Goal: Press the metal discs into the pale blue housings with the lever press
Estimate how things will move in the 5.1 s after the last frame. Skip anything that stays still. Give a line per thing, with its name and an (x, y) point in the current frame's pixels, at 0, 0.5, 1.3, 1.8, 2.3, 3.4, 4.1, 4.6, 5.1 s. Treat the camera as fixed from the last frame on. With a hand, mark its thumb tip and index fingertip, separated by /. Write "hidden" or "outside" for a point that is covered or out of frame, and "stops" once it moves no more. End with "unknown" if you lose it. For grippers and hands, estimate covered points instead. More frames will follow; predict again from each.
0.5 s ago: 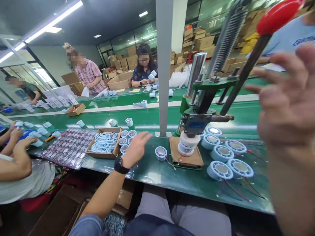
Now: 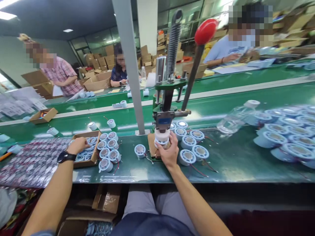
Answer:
press lever with red knob: (195, 66) (195, 66) (195, 66) (195, 66) (195, 66) (196, 73) (208, 80) (192, 75) (195, 68)
pale blue housing: (162, 142) (186, 164) (194, 159) stops
pale blue housing: (140, 151) (140, 151) (138, 154) (148, 166) (146, 166) (163, 139) stops
pale blue housing: (111, 123) (111, 123) (111, 123) (111, 123) (111, 123) (111, 123) (122, 117) (128, 123) (132, 142)
pale blue ring disc: hidden (185, 162) (195, 157) stops
pale blue ring disc: hidden (128, 159) (134, 167) (148, 165) (147, 165) hidden hidden hidden hidden
left hand: (91, 145)/(88, 147) (124, 162)/(126, 163) (134, 174)/(134, 158) (148, 172)/(147, 153) (146, 171)/(146, 153) (157, 141)/(155, 130) (127, 118)/(125, 115) (130, 123)/(131, 118) (132, 141)/(130, 134)
right hand: (158, 141)/(171, 131) (184, 168)/(181, 159) (140, 158)/(133, 150) (146, 168)/(150, 156) (146, 168)/(150, 154) (241, 7)/(197, 31) (224, 41)/(214, 39) (196, 33)/(192, 23) (155, 141)/(170, 130)

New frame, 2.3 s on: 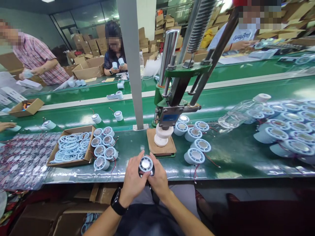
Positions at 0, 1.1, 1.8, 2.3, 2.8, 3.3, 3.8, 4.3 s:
press lever with red knob: (217, 56) (219, 54) (244, 63) (208, 59) (217, 48) stops
pale blue housing: (146, 165) (165, 137) (163, 139) (163, 139) (164, 137) (183, 156) (185, 155) (185, 155)
pale blue housing: (119, 115) (119, 115) (117, 111) (124, 117) (129, 140) (128, 138) (127, 136) (158, 169)
pale blue ring disc: (146, 163) hidden hidden hidden hidden (183, 154) (187, 153) (187, 153)
pale blue ring disc: hidden hidden hidden hidden hidden hidden (115, 144) (134, 168)
left hand: (145, 170)/(144, 151) (157, 138)/(155, 126) (123, 111)/(120, 107) (127, 117)/(127, 112) (129, 138)/(126, 130) (83, 140)/(84, 140) (113, 143)/(120, 141) (131, 165)/(138, 159)

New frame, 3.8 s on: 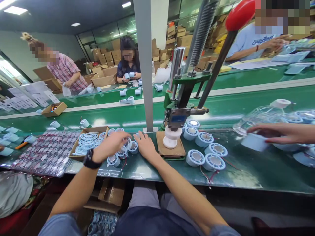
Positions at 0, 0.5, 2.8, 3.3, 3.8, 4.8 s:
press lever with red knob: (220, 59) (220, 59) (206, 150) (214, 72) (220, 61) (220, 61)
pale blue housing: (138, 137) (167, 170) (170, 141) (170, 141) (173, 141) (203, 156)
pale blue housing: (133, 147) (133, 147) hidden (150, 145) stops
pale blue ring disc: (127, 142) (143, 168) hidden hidden hidden (204, 155)
left hand: (126, 141)/(132, 140) (141, 164)/(148, 160) (145, 149)/(146, 136) (156, 150)/(148, 135) (103, 134)/(101, 136) (139, 173)/(143, 172)
right hand: (140, 142)/(134, 136) (165, 174)/(160, 172) (230, 192)/(213, 187) (210, 68)/(234, 27) (166, 139)/(184, 128) (187, 161)/(181, 150)

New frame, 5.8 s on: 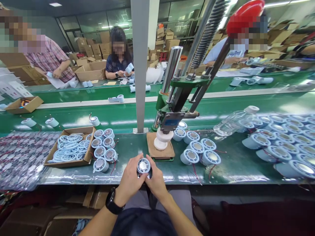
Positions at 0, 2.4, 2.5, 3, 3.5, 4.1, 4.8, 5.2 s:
press lever with red knob: (217, 64) (215, 77) (206, 79) (217, 65) stops
pale blue housing: (144, 167) (163, 147) (163, 147) (163, 143) (179, 166) (186, 166) stops
pale blue housing: (94, 121) (109, 122) (110, 123) (139, 152) (140, 152) (140, 161) (152, 169) (146, 167)
pale blue ring disc: (144, 165) hidden hidden hidden (179, 166) (187, 164) stops
pale blue ring disc: hidden hidden hidden hidden hidden (131, 150) (134, 167) (139, 164)
left hand: (143, 172)/(143, 155) (111, 122)/(109, 119) (113, 122)/(111, 120) (138, 156)/(138, 146) (91, 139)/(91, 141) (126, 152)/(131, 151) (133, 173)/(134, 158) (139, 170)/(134, 154)
right hand: (145, 173)/(145, 156) (246, 15)/(225, 21) (228, 17)/(216, 15) (157, 144)/(172, 130) (175, 164)/(174, 155) (137, 166)/(132, 160) (151, 176)/(147, 169) (148, 171)/(148, 159)

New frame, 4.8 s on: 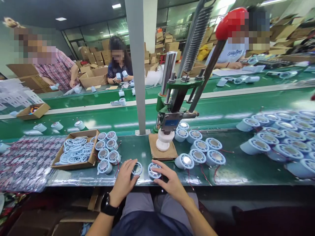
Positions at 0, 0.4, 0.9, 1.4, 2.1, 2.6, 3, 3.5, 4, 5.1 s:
press lever with red knob: (209, 66) (209, 66) (209, 66) (209, 66) (242, 100) (221, 82) (207, 70) stops
pale blue housing: (155, 170) (149, 168) (147, 168) (145, 157) (162, 143) (163, 143) (164, 142) (177, 169) (184, 161) (186, 155)
pale blue housing: (114, 157) (114, 157) (114, 157) (114, 157) (114, 157) (113, 158) (143, 147) (143, 144) (143, 144) (151, 172)
pale blue ring disc: (137, 168) (142, 166) (147, 166) (145, 156) hidden hidden hidden (177, 168) (185, 160) (186, 153)
left hand: (136, 175)/(137, 160) (142, 172)/(136, 155) (147, 172)/(144, 154) (150, 162)/(147, 150) (161, 150)/(156, 136) (127, 166)/(126, 155) (140, 156)/(140, 142) (121, 153)/(122, 146) (86, 144)/(90, 140) (133, 163)/(136, 157)
right hand: (154, 177)/(150, 170) (151, 173)/(150, 160) (148, 169)/(155, 156) (167, 152)/(164, 135) outside/(239, 70) unknown

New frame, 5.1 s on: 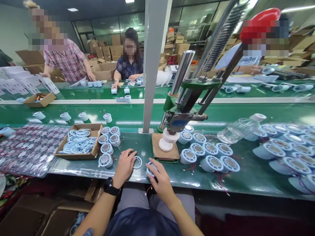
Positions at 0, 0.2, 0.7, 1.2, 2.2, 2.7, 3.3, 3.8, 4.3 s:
press lever with red knob: (229, 68) (229, 68) (229, 68) (229, 68) (221, 78) (224, 75) (228, 71) stops
pale blue housing: (152, 170) (154, 170) (152, 168) (151, 169) (168, 139) (167, 143) (167, 143) (167, 140) (183, 174)
pale blue housing: (107, 118) (107, 118) (107, 118) (107, 118) (107, 118) (123, 118) (144, 151) stops
pale blue ring disc: (136, 162) (137, 163) (152, 166) (151, 167) hidden hidden hidden hidden (186, 174)
left hand: (134, 159)/(137, 154) (136, 168)/(139, 156) (152, 174)/(150, 153) (151, 174)/(149, 156) (174, 147)/(170, 136) (125, 116)/(126, 113) (146, 149)/(139, 145) (97, 136)/(92, 139) (125, 166)/(128, 166)
right hand: (150, 174)/(145, 166) (150, 173)/(148, 164) (150, 170)/(159, 156) (152, 173)/(151, 160) outside/(241, 47) unknown

